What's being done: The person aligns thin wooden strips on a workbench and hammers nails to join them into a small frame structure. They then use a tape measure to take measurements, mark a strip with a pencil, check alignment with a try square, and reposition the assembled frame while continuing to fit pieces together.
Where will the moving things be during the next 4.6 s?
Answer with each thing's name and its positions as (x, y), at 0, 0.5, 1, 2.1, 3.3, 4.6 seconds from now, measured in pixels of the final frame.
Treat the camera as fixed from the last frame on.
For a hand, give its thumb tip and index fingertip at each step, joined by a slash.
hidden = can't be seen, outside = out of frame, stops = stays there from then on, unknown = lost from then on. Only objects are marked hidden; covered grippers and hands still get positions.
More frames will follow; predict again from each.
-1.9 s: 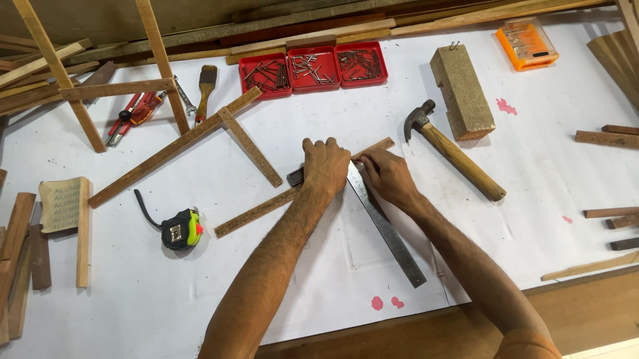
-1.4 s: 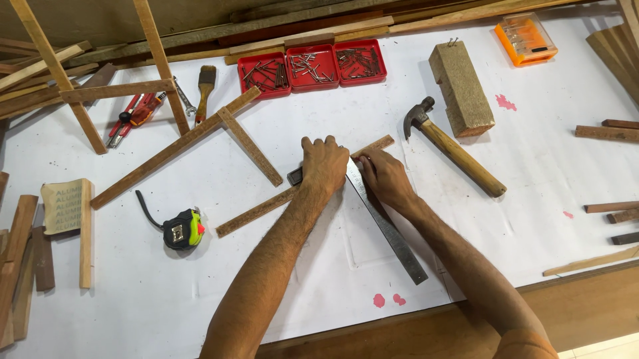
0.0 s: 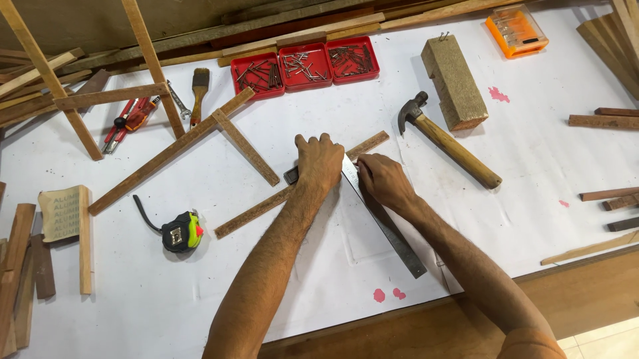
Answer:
steel try square with black handle: (374, 208) (375, 210) (374, 205) (392, 193) (496, 190) (533, 150)
red pencil: (356, 164) hidden hidden (372, 169) (438, 183) (563, 140)
left hand: (329, 166)/(327, 167) (330, 167)/(328, 166) (328, 164)/(325, 165) (349, 170)/(355, 138) (430, 184)/(432, 181) (561, 162)/(571, 145)
right hand: (359, 166)/(359, 162) (354, 156)/(353, 154) (360, 163)/(361, 161) (373, 179)/(388, 173) (511, 180)/(517, 179) (559, 144)/(580, 131)

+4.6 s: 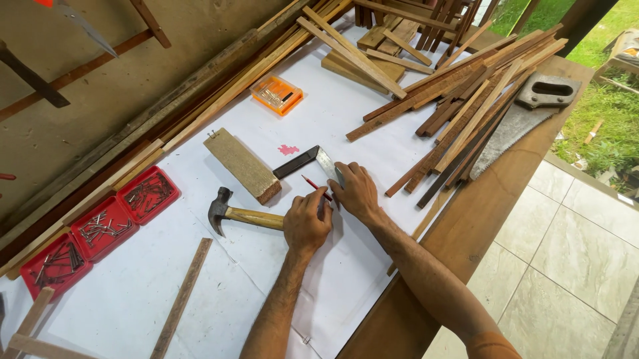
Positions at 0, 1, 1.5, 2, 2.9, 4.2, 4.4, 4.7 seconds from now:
steel try square with black handle: (339, 182) (354, 190) (351, 182) stops
red pencil: (316, 187) (318, 176) (307, 197) (236, 208) (190, 326) outside outside outside
long thin wooden strip: (180, 304) (180, 304) (180, 304) (180, 331) outside outside outside outside
claw hammer with wooden handle: (258, 218) (258, 218) (258, 218) (263, 221) (231, 332) outside stops
left hand: (328, 204)/(324, 188) (331, 208)/(323, 182) (280, 246)/(273, 230) (171, 333)/(155, 319) outside outside outside outside
right hand: (330, 183)/(338, 164) (326, 190)/(319, 174) (302, 227)/(294, 216) (235, 252)/(221, 227) outside outside outside outside

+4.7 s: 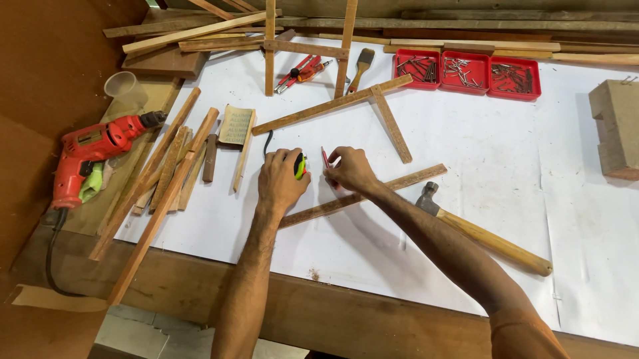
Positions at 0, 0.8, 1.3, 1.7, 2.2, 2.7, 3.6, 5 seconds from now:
thick wooden block: (619, 128) (619, 128) (630, 122) (635, 119) (554, 137) (479, 146) (496, 159) (496, 159)
left hand: (308, 176)/(299, 152) (490, 175)/(496, 151) (618, 164)/outside outside (576, 160)/(573, 144) (493, 165)/(486, 158) (527, 80)/(526, 73) (516, 80)/(517, 73)
right hand: (327, 172)/(331, 164) (500, 156)/(508, 146) outside outside (583, 161)/(612, 134) (496, 175)/(517, 145) (540, 82)/(537, 76) (531, 81)/(530, 79)

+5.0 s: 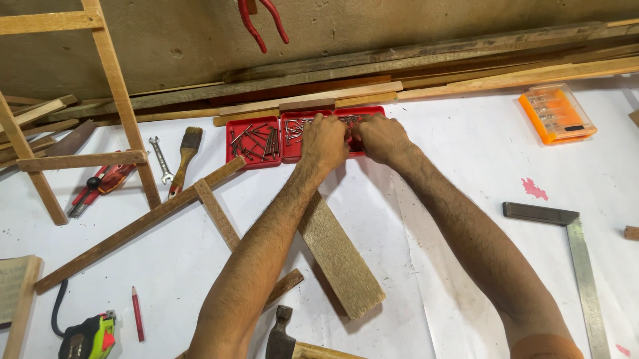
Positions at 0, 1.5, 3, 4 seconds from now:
long thin wooden strip: (276, 291) (276, 291) (276, 291) (182, 349)
left hand: (342, 148)/(341, 140) (412, 345)/(400, 339) (252, 344)/(253, 334) (201, 323)/(198, 316)
right hand: (361, 144)/(360, 140) (417, 335)/(420, 338) outside (225, 275)/(239, 264)

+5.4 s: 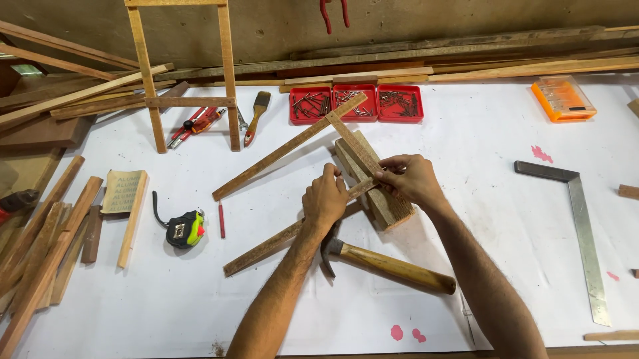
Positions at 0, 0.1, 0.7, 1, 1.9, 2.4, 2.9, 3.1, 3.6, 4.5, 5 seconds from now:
long thin wooden strip: (315, 217) (314, 217) (313, 221) (314, 225) (319, 213) (320, 206) (324, 205) (325, 205) (320, 195) stops
black and green tape measure: (185, 230) (185, 230) (185, 230) (185, 230) (185, 230) (185, 230) (185, 230) (185, 230) (185, 230) (197, 218) (209, 146)
T-shaped wooden frame piece: (302, 140) (301, 137) (294, 146) (288, 146) (293, 145) (295, 135) (298, 147) (297, 149) (301, 150) (285, 149) (285, 149)
small metal nail: hidden hidden hidden hidden hidden (307, 188) (322, 184) stops
left hand: (341, 179)/(338, 176) (340, 178)/(337, 176) (338, 179)/(335, 177) (345, 177)/(342, 174) (347, 172)/(341, 170) (307, 198)/(300, 195) (322, 192)/(316, 190) (322, 193)/(315, 190) (297, 185)/(291, 184) (196, 234)/(183, 209) (172, 137)/(180, 136)
right hand: (377, 174)/(378, 166) (376, 175)/(378, 167) (369, 176)/(372, 166) (371, 183)/(368, 177) (377, 183)/(373, 172) (362, 189)/(364, 185) (372, 192)/(377, 190) (366, 190)/(371, 185) (348, 173)/(358, 163) (205, 242)/(196, 209) (179, 162)/(184, 131)

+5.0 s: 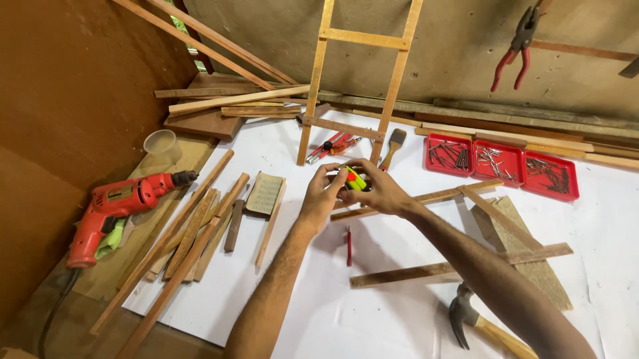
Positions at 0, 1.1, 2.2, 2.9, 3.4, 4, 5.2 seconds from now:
long thin wooden strip: (459, 267) (459, 267) (459, 267) (459, 267) (459, 267) (454, 273) (478, 263)
black and green tape measure: (354, 179) (368, 119) (396, 126) (414, 125) (546, 209) (614, 300) outside
T-shaped wooden frame piece: (431, 196) (431, 196) (431, 196) (431, 196) (431, 196) (415, 180) (523, 181)
left hand: (343, 171)/(345, 169) (298, 108)/(297, 109) (299, 109)/(298, 111) (311, 90)/(309, 92) (462, 178)/(458, 173) (511, 248)/(500, 226) (545, 290)/(550, 270)
right hand: (344, 197)/(346, 165) (354, 128)/(361, 116) (385, 136)/(390, 122) (397, 135)/(399, 122) (516, 217)/(521, 208) (597, 271)/(579, 270) outside

